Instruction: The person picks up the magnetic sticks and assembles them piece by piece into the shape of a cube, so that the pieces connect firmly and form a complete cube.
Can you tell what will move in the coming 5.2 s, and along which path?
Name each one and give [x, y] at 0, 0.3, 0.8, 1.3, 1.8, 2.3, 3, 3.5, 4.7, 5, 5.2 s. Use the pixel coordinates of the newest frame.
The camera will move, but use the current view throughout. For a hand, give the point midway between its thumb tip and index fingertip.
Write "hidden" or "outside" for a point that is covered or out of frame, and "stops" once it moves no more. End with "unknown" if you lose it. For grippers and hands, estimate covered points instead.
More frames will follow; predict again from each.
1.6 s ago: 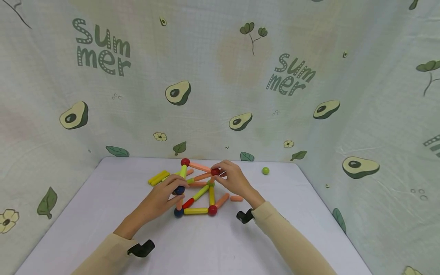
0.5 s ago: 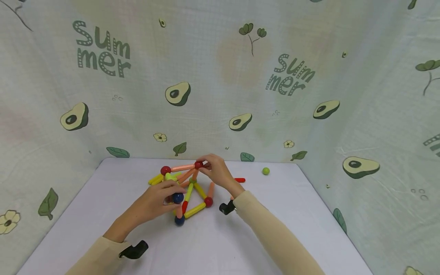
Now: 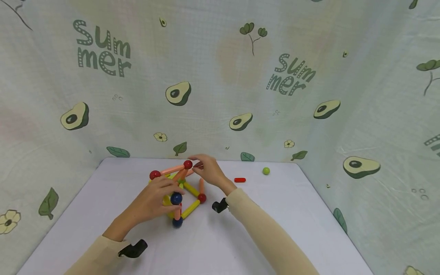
magnetic stick-and-ball frame: [179, 192] [178, 191] [177, 191] [180, 189] [193, 188] stops
long peach magnetic stick: [201, 186] [201, 186] [200, 187] [212, 191] [225, 200] [219, 189] [195, 188] [198, 187] stops
green magnetic ball: [266, 171] [266, 171] [266, 171] [266, 171] [266, 171] [266, 171] [266, 171] [266, 171] [266, 175] [256, 172] [241, 176]
left hand: [181, 204] [177, 202] [176, 202] [176, 199] [180, 199] [181, 195] [187, 193] [189, 191] stops
right hand: [189, 166] [195, 171] [198, 185] [212, 194] [225, 203] [218, 194] [193, 192] [207, 187] [266, 176] [255, 175] [240, 179]

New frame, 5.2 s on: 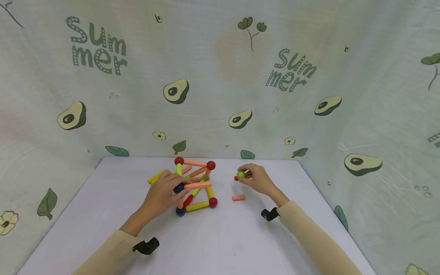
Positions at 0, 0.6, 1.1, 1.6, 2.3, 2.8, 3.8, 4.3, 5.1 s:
green magnetic ball: [241, 175] [215, 183] [215, 182] [216, 183] [218, 184] [212, 181] stops
left hand: [189, 190] [189, 190] [189, 190] [189, 191] [191, 190] [187, 191] [154, 175] [156, 182] [149, 189]
right hand: [240, 177] [214, 187] [214, 186] [214, 186] [215, 186] [209, 184] stops

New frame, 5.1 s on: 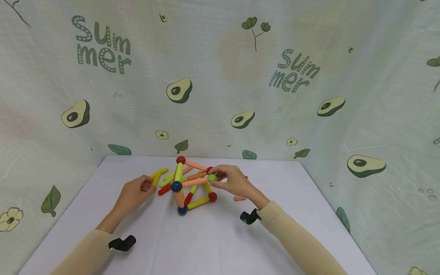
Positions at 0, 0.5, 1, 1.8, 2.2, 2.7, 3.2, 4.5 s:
yellow magnetic stick: [156, 180] [161, 202] [192, 207] [210, 189] stops
left hand: [152, 188] [159, 211] [192, 215] [211, 191] [212, 188] [213, 192] [194, 193] [186, 188]
right hand: [210, 181] [210, 181] [209, 181] [209, 180] [210, 180] [210, 180] [212, 180] [217, 175]

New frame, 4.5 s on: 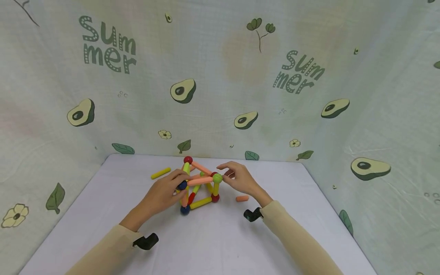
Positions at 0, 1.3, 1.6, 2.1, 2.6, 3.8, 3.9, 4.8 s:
long peach magnetic stick: [200, 181] [206, 185] [206, 185] [205, 185] [205, 185] [204, 188] [204, 188] [203, 191]
green magnetic ball: [217, 178] [224, 187] [224, 186] [223, 186] [223, 187] [222, 192] [222, 192] [220, 196]
yellow magnetic stick: [216, 189] [222, 196] [221, 195] [221, 195] [220, 195] [220, 199] [220, 199] [218, 203]

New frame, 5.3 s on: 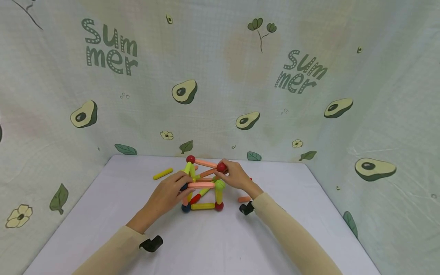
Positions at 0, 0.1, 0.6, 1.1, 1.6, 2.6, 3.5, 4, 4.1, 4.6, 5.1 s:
long peach magnetic stick: [202, 185] [202, 185] [202, 183] [206, 183] [209, 184] stops
green magnetic ball: [219, 184] [220, 184] [219, 182] [223, 184] [227, 185] [228, 185] [228, 191] stops
yellow magnetic stick: [219, 196] [219, 196] [219, 194] [222, 198] [226, 199] [226, 199] [225, 203] stops
left hand: [193, 190] [192, 190] [192, 189] [196, 188] [201, 190] [200, 190] [202, 187] [202, 188] [202, 188] [182, 173] [177, 172]
right hand: [217, 173] [217, 173] [216, 172] [224, 176] [228, 177] [234, 178] [224, 195] stops

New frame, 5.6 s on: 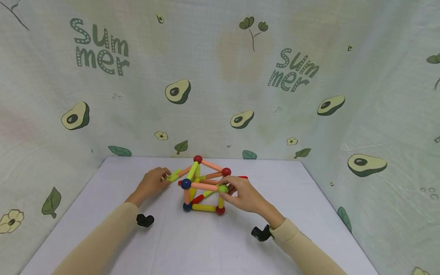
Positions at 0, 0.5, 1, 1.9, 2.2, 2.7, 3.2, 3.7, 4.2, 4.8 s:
lime green magnetic stick: [171, 180] [168, 185] [165, 191] [162, 200] [159, 206] [184, 210] [196, 198] [196, 198] [197, 194] [201, 197]
long peach magnetic stick: [185, 172] [182, 178] [175, 186] [176, 186] [176, 187] [175, 188] [176, 188] [176, 187] [177, 187] hidden
left hand: [169, 181] [165, 188] [165, 196] [167, 190] [162, 200] [184, 206] [195, 194] [197, 197] [198, 199] [207, 190]

